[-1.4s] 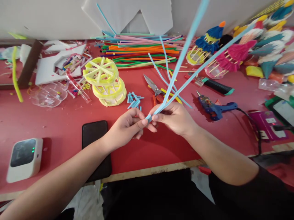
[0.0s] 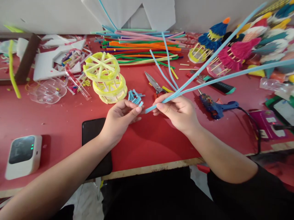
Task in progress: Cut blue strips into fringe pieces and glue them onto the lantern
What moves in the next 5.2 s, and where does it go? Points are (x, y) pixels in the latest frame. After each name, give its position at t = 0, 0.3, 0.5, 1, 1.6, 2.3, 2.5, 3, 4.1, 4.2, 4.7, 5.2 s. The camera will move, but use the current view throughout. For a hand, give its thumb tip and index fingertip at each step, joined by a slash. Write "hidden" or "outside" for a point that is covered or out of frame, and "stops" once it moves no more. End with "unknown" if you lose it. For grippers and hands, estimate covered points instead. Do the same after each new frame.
bent light blue pipe cleaner: (216, 80) (216, 101) (215, 105) (215, 107) (215, 108) (209, 99) (207, 95) (202, 82) (209, 87) (208, 91) (160, 71) (170, 70)
light blue pipe cleaner: (204, 66) (213, 83) (213, 78) (214, 86) (212, 80) (195, 72) (186, 71) (155, 66) (175, 72) (171, 72) (193, 75) (165, 71)
short blue pipe cleaner piece: (141, 105) (138, 102) (138, 102) (139, 103) (142, 106) (149, 116) hidden hidden hidden hidden hidden hidden
left hand: (147, 108)/(136, 111) (143, 104)/(136, 110) (143, 105)/(135, 111) (144, 106)/(137, 111) (146, 109)/(138, 111) (147, 118)/(145, 120) (147, 121)/(142, 114) (141, 121)/(144, 121) (154, 133)/(151, 123) (151, 130)/(149, 123) (143, 120)/(141, 114) (142, 120)/(140, 113)
right hand: (155, 104)/(156, 104) (155, 104)/(156, 106) (154, 106)/(154, 108) (155, 106)/(154, 107) (154, 109)/(153, 111) (149, 116)/(149, 120) (149, 118)/(148, 122) (146, 121)/(146, 124) (149, 128)/(151, 128) (148, 128)/(150, 130) (148, 118)/(150, 120) (151, 117)/(149, 118)

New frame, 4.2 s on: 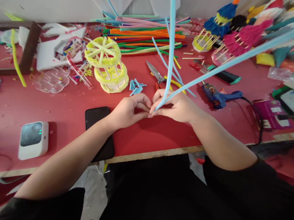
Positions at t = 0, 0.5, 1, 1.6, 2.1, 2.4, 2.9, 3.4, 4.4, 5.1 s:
bent light blue pipe cleaner: (209, 74) (160, 56) (171, 55) (156, 51) (153, 52) (125, 53) (97, 58) (108, 55) (129, 45) (116, 45)
light blue pipe cleaner: (171, 55) (194, 59) (165, 56) (164, 42) (163, 43) (168, 48) (146, 40) (198, 66) (163, 43) (158, 41)
left hand: (150, 117)/(149, 110) (143, 109)/(141, 102) (143, 108)/(141, 101) (141, 108)/(139, 103) (138, 109)/(138, 104) (137, 110)/(138, 105) (137, 109)/(137, 104) (139, 108)/(138, 104) (143, 108)/(138, 104) (144, 108)/(146, 108)
right hand: (148, 114)/(150, 116) (148, 106)/(150, 108) (151, 105)/(149, 106) (145, 106)/(146, 109) (146, 106)/(144, 109) (145, 106)/(143, 108) (144, 108)/(141, 106) (144, 106)/(145, 107) (153, 105)/(145, 104) (170, 93)/(170, 89)

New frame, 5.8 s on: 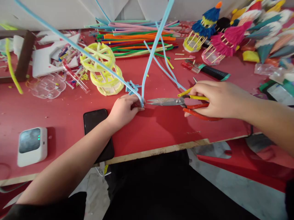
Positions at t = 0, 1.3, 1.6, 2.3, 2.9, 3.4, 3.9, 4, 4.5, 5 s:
bent light blue pipe cleaner: (99, 63) (106, 60) (114, 57) (110, 57) (106, 57) (106, 57) (117, 96) stops
light blue pipe cleaner: (153, 50) (151, 53) (151, 54) (150, 52) (149, 52) (149, 51) (144, 67) stops
red and yellow handled scissors: (181, 101) (175, 101) (176, 104) (175, 105) (175, 105) (174, 105) (174, 105) (174, 104) (178, 83) (171, 85)
left hand: (139, 109)/(142, 108) (139, 108)/(141, 110) (140, 108)/(141, 110) (142, 108)/(140, 111) (142, 108)/(140, 112) (141, 107)/(140, 110) (140, 109)/(147, 100) (139, 108)/(147, 100) (140, 110)/(143, 108) (142, 110)/(143, 109)
right hand: (185, 108)/(193, 99) (177, 105)/(185, 100) (174, 109)/(185, 105) unknown

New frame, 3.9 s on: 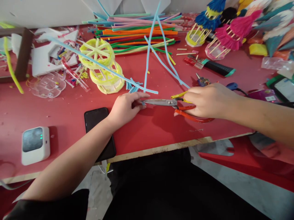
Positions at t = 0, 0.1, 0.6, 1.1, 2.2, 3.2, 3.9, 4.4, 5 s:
bent light blue pipe cleaner: (106, 68) (106, 68) (106, 68) (106, 68) (119, 67) (125, 64) (115, 72) (134, 52) (208, 51)
light blue pipe cleaner: (149, 48) (149, 48) (149, 48) (149, 48) (149, 48) (155, 49) (158, 53) (129, 56) (111, 52)
short blue pipe cleaner piece: (143, 103) (142, 103) (143, 103) (144, 103) (138, 95) (132, 88) (137, 93) hidden hidden
red and yellow handled scissors: (176, 103) (176, 101) (180, 80) (172, 82) stops
left hand: (141, 107)/(148, 98) (140, 106)/(148, 98) (141, 108)/(144, 106) (143, 107)/(144, 106) (136, 99)/(140, 96) (132, 91)/(133, 85) (146, 96)/(135, 98) (142, 98)/(137, 94) (142, 96)/(134, 95)
right hand: (176, 110)/(187, 105) (177, 110)/(186, 104) (179, 92)/(195, 94) (171, 91)/(172, 91) (149, 79)/(143, 81) (151, 77)/(155, 70) (142, 89)/(148, 88) (157, 71)/(162, 73) (167, 65)/(171, 74)

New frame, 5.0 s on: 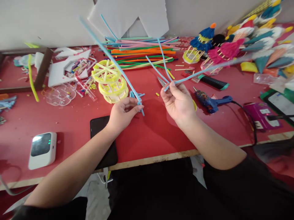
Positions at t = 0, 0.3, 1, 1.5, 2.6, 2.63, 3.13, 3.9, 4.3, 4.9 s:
bent light blue pipe cleaner: (202, 71) (136, 69) (126, 76) (155, 82) (152, 85) stops
light blue pipe cleaner: (120, 70) (121, 65) (112, 68) (144, 83) (143, 89) stops
yellow lantern frame: (110, 81) (110, 81) (110, 81) (110, 81) (109, 81) (109, 81) (124, 95) (128, 105) (131, 106) (131, 106)
blue hot glue gun: (210, 102) (210, 102) (210, 102) (210, 102) (210, 102) (210, 102) (210, 101) (170, 118) (170, 119) (168, 117)
left hand: (145, 107)/(138, 105) (144, 106)/(138, 105) (144, 108)/(143, 106) (142, 108)/(143, 100) (120, 87)/(109, 74) (119, 87)/(108, 73) (125, 95)/(115, 72) (143, 112)/(133, 94) (144, 114)/(136, 96) (144, 114)/(137, 97)
right hand: (167, 81)/(171, 88) (142, 107)/(149, 104) (142, 107)/(145, 104) (151, 103)/(155, 101) (189, 90)/(184, 84) (196, 91)/(190, 84) (215, 105)/(206, 97) (175, 114)/(168, 113) (170, 116)/(166, 113) (172, 113)/(164, 113)

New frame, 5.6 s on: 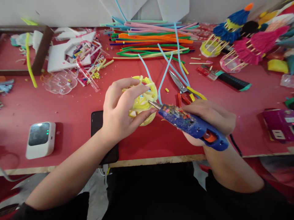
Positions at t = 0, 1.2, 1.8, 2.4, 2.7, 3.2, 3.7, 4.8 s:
yellow lantern frame: (140, 100) (140, 101) (138, 98) (134, 93) (135, 94) (142, 97) (145, 101) (147, 101)
blue hot glue gun: (191, 124) (199, 121) (200, 120) (216, 101) (226, 106) (255, 107) stops
left hand: (154, 113)/(149, 89) (155, 116)/(149, 93) (153, 111)/(148, 93) (147, 105)/(143, 89) (147, 104)/(147, 94) (152, 113)/(149, 100) (156, 120)/(155, 103) (160, 119)/(161, 108)
right hand: (184, 127)/(176, 114) (186, 120)/(184, 117) (188, 118)/(187, 117) (202, 108)/(205, 95) (229, 110)/(225, 101) (195, 100)/(194, 97) (162, 114)/(156, 116) (161, 113)/(160, 118)

